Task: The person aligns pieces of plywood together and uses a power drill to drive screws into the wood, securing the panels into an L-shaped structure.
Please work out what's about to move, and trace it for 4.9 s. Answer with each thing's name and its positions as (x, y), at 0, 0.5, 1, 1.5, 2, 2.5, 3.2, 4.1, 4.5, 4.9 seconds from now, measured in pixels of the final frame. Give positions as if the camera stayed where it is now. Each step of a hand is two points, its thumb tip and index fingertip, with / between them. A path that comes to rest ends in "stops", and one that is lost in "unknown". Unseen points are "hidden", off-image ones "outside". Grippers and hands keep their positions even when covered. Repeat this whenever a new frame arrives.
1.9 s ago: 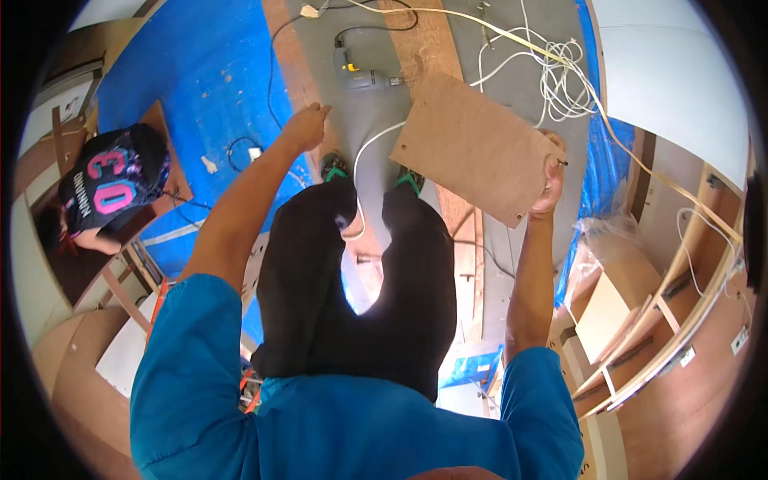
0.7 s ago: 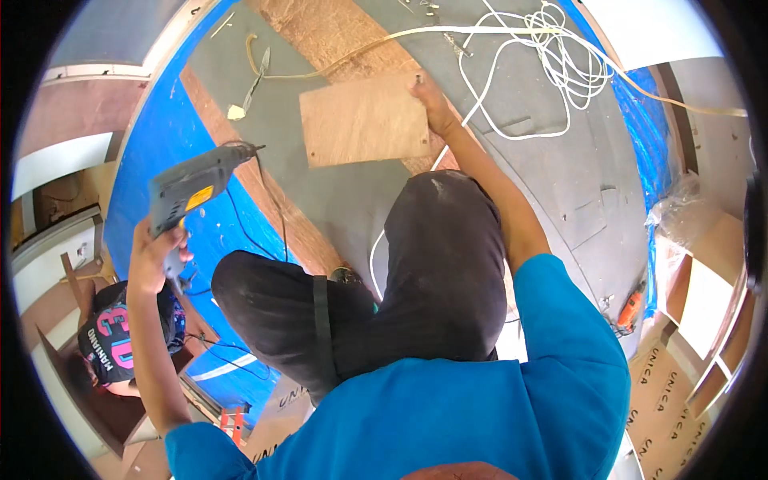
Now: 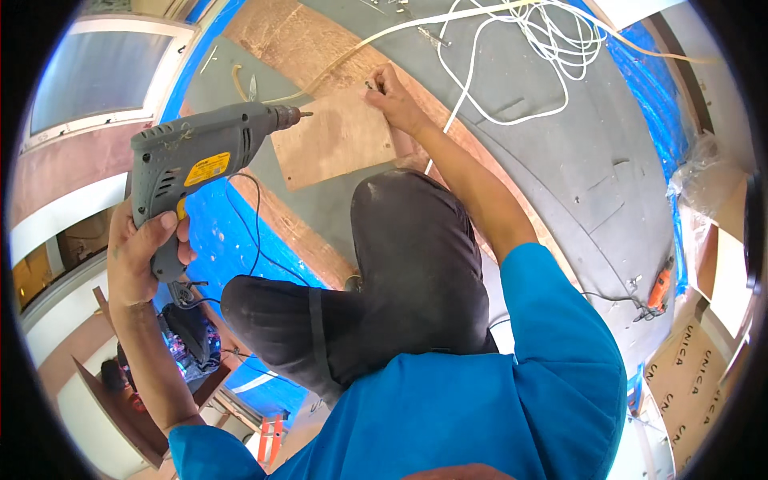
grey corded power drill: (198, 152) (201, 150) (184, 181) (247, 161) (291, 182) (289, 192) stops
plywood panel with corner holes: (334, 139) (328, 135) (335, 131) (333, 134) (339, 132) (335, 129) (340, 121) (330, 120) (318, 118) (327, 124)
plain plywood panel: (402, 142) (399, 141) hidden hidden hidden (403, 142) hidden (392, 124) (383, 121) (390, 120)
small dark screw: (368, 85) (365, 81) (379, 77) (377, 79) (382, 74) (376, 75) hidden (373, 74) stops
left hand: (171, 214)/(182, 202) (170, 192)/(183, 193) (183, 193)/(192, 196) (246, 192)/(236, 169) (295, 215)/(280, 188) (277, 133)/(267, 133) (303, 125)/(295, 123) (295, 119)/(287, 115) (284, 118)/(280, 112) (291, 121)/(285, 114)
right hand: (363, 97)/(370, 81) (359, 92)/(368, 81) (372, 86)/(374, 79) (366, 88)/(375, 79) (376, 85)/(379, 79) (368, 85)/(377, 78) unknown

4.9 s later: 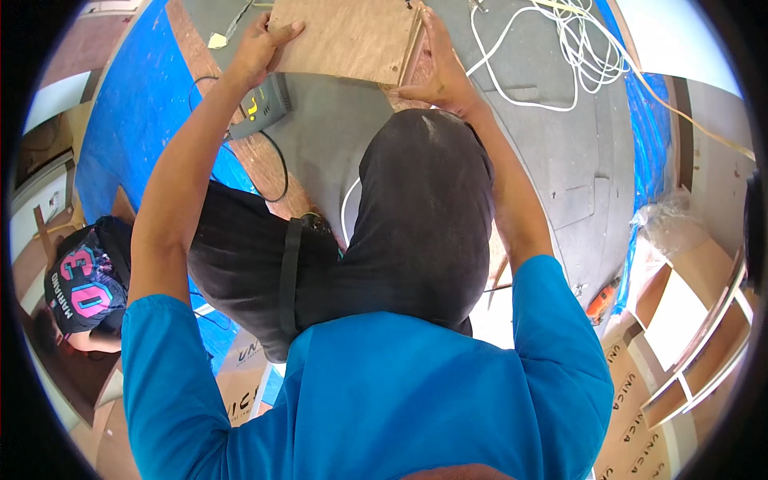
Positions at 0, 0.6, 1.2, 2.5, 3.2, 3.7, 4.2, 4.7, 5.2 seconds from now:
grey corded power drill: (266, 101) (266, 101) (266, 101) (266, 101) (266, 101) (266, 101) (265, 94) (251, 87) (251, 87)
plywood panel with corner holes: (342, 36) (343, 39) (343, 37) (347, 36) (342, 38) (355, 39) (390, 53) (357, 46) (348, 48)
plain plywood panel: (414, 53) (414, 56) (414, 58) (407, 79) (405, 84) (410, 98) stops
small dark screw: (408, 4) (408, 8) (406, 9) (408, 11) (408, 13) (429, 17) (455, 15) (429, 9) hidden
left hand: (303, 21)/(294, 16) (304, 27)/(293, 20) (303, 28)/(291, 25) (311, 28)/(299, 23) (251, 54)/(249, 59) (247, 141)/(248, 105) (263, 118)/(274, 98) (403, 86)/(416, 96) (393, 86)/(408, 99)
right hand: (392, 96)/(425, 15) (392, 97)/(423, 14) (397, 90)/(430, 24) (385, 34)/(416, 13) (387, 35)/(408, 15) (407, 37)/(419, 16) (429, 39)/(425, 27) (412, 33)/(412, 14) (403, 36)/(413, 9)

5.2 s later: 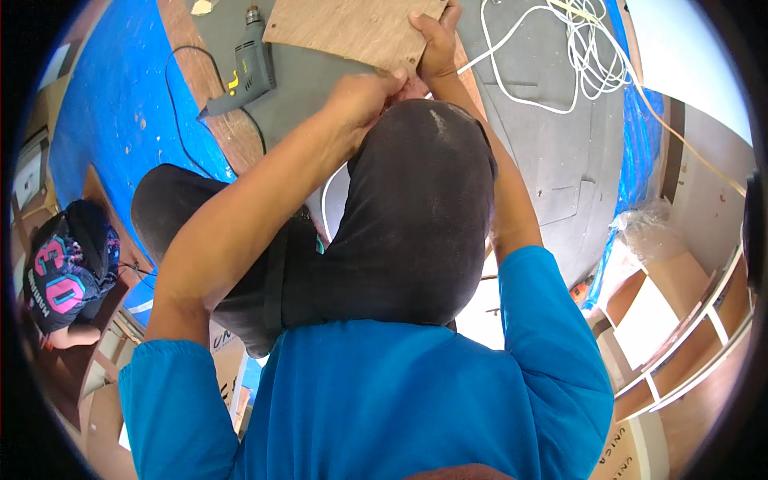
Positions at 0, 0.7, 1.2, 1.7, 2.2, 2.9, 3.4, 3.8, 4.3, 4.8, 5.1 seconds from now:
plywood panel with corner holes: (352, 23) outside outside outside outside outside outside outside outside outside outside
plain plywood panel: (414, 86) (403, 77) (390, 17) (380, 23) (396, 17) (398, 18) (397, 19) (396, 14) (403, 21) (401, 20) (397, 32)
left hand: (398, 71)/(411, 86) (412, 26)/(414, 30) outside outside outside outside outside outside outside outside outside
right hand: (415, 18)/outside outside outside outside outside outside outside outside outside outside outside

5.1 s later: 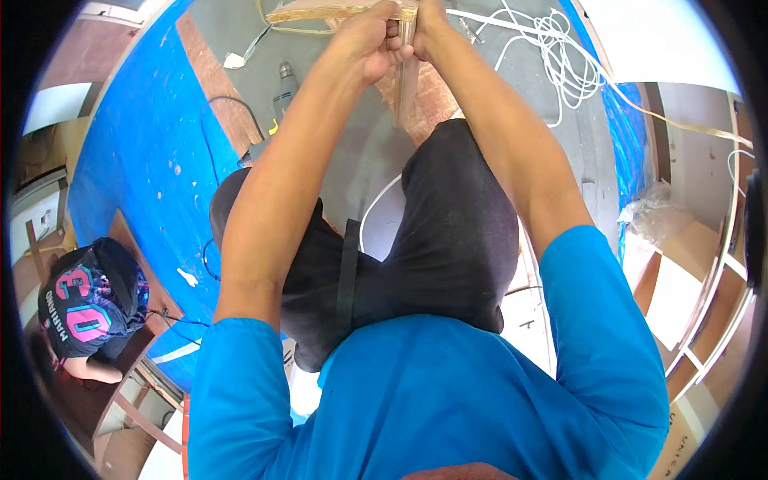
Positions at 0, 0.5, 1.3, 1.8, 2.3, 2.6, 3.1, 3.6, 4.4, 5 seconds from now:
plywood panel with corner holes: (340, 12) (345, 5) (362, 28) (355, 39) (358, 35) stops
left hand: (390, 5)/(402, 12) (394, 17)/(399, 23) (400, 48)/(401, 56) (391, 70)/(399, 73) (388, 71)/(394, 72) (385, 69)/(391, 72) (385, 68)/(394, 71) (385, 71)/(391, 68) stops
right hand: outside/(377, 5) outside (424, 10)/(419, 9) (407, 31)/(410, 19) (396, 31)/(415, 18) (387, 37)/(417, 19) (396, 32)/(418, 17) (388, 34)/(417, 19) (391, 31)/(415, 20) (395, 34)/(413, 32)

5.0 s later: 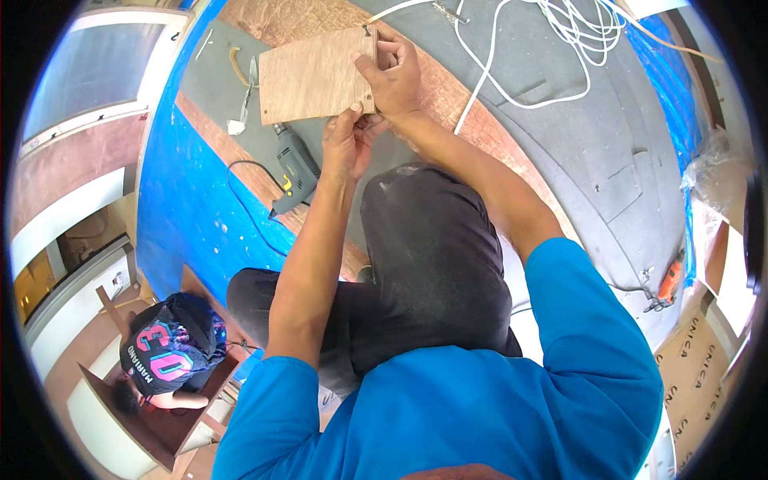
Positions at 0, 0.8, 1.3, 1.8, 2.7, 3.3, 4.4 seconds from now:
grey corded power drill: (296, 169) (296, 169) (296, 169) (296, 169) (296, 169) (291, 170) (169, 29)
plywood panel with corner holes: (317, 76) (315, 80) (302, 80) (296, 81) (331, 72) (332, 72) (315, 78)
plain plywood panel: (383, 102) (389, 118) hidden hidden hidden hidden hidden
small dark screw: (366, 29) (366, 32) hidden hidden (385, 24) (386, 24) (367, 37)
left hand: (355, 107)/(363, 97) (363, 128)/(368, 134) (371, 27)/(369, 30) (368, 32)/(365, 32) (317, 199)/(282, 169) (318, 197)/(290, 179) (150, 67)/(163, 79)
right hand: (356, 60)/(378, 47) (358, 62)/(379, 47) (367, 54)/(385, 41) (358, 53)/(379, 44) (374, 50)/(391, 37) (375, 48)/(393, 37) (358, 58)/(375, 46)

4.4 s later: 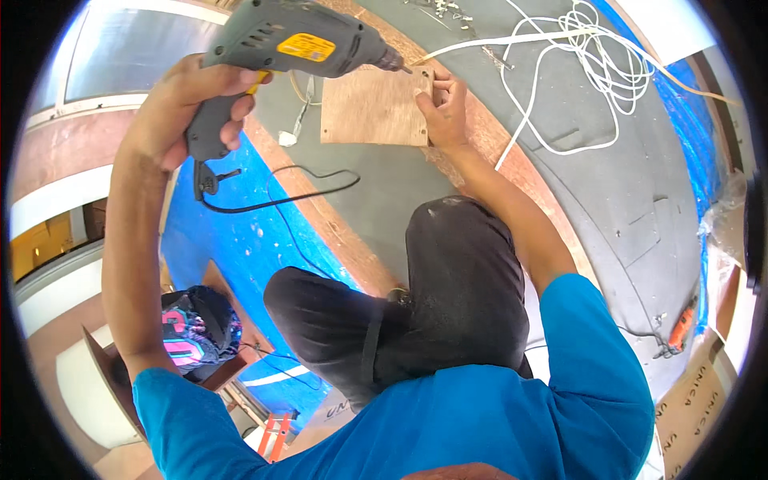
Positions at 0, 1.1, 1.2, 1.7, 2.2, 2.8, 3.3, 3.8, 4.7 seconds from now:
grey corded power drill: (288, 41) (353, 31) (353, 32) (354, 37) (357, 29) (362, 36) (368, 34) (367, 37) (374, 34)
left hand: (254, 68)/(258, 81) (319, 60)/(305, 68) (321, 61)/(307, 69) (322, 68)/(308, 73) (323, 58)/(315, 62) (334, 64)/(318, 67) (341, 60)/(327, 64) (340, 67)/(325, 71) (346, 62)/(331, 66)

